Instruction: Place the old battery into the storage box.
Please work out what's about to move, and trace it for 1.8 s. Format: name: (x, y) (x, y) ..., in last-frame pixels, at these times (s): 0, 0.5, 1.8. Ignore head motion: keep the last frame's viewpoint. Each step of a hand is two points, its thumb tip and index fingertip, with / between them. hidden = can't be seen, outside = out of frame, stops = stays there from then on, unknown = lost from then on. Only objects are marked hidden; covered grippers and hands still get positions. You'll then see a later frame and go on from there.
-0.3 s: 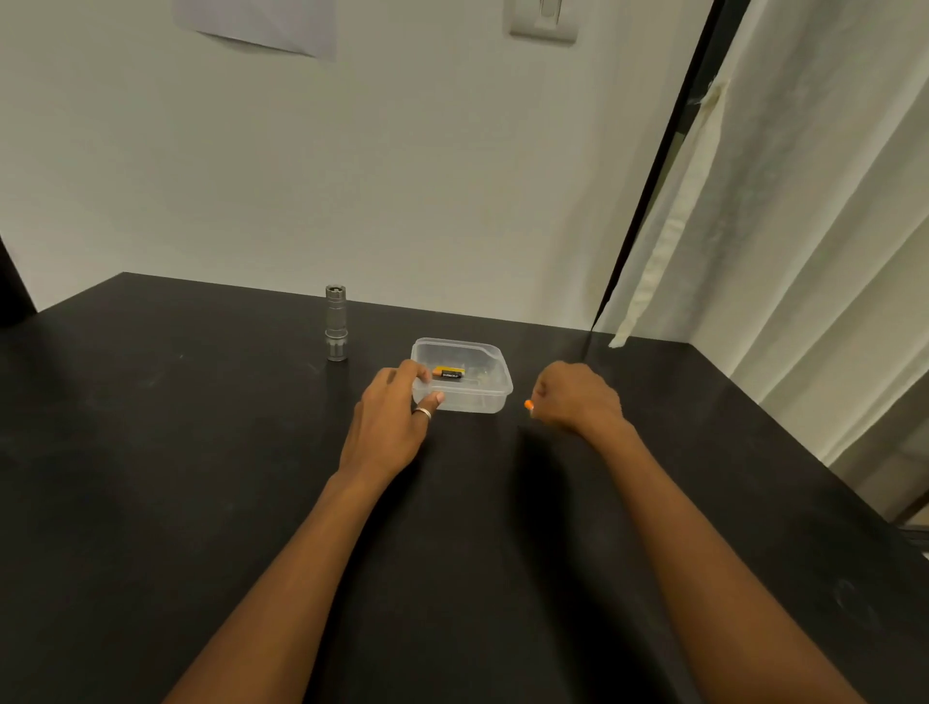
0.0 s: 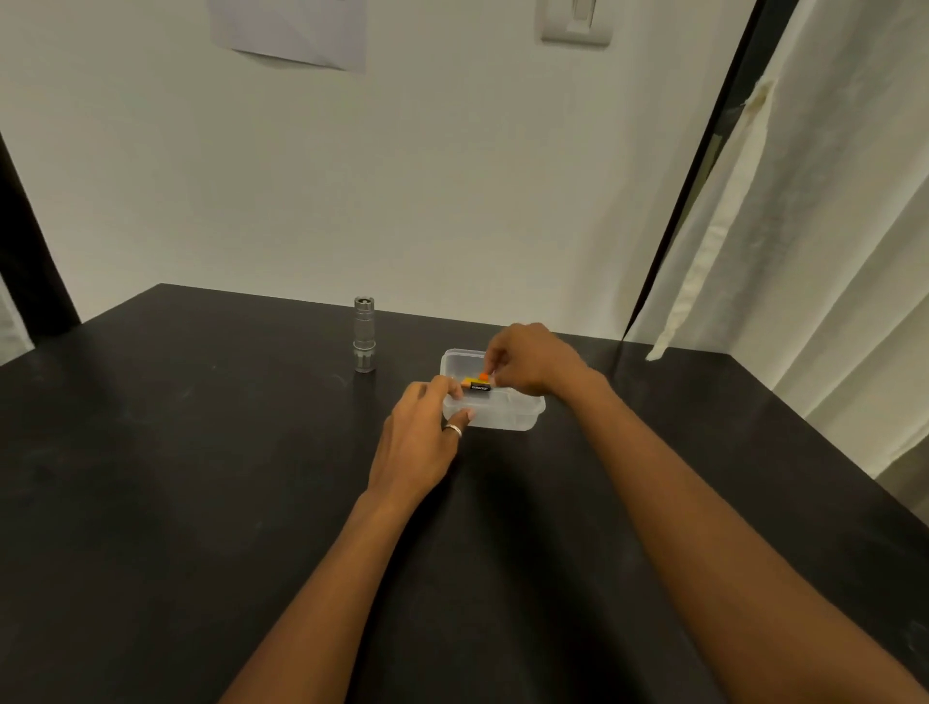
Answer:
clear plastic storage box: (492, 393) (487, 392) (507, 371)
left hand: (469, 410)/(460, 392) (468, 408)/(460, 394) (469, 421)/(432, 366)
right hand: (495, 380)/(487, 379) (477, 390)/(462, 378) (513, 415)/(504, 393)

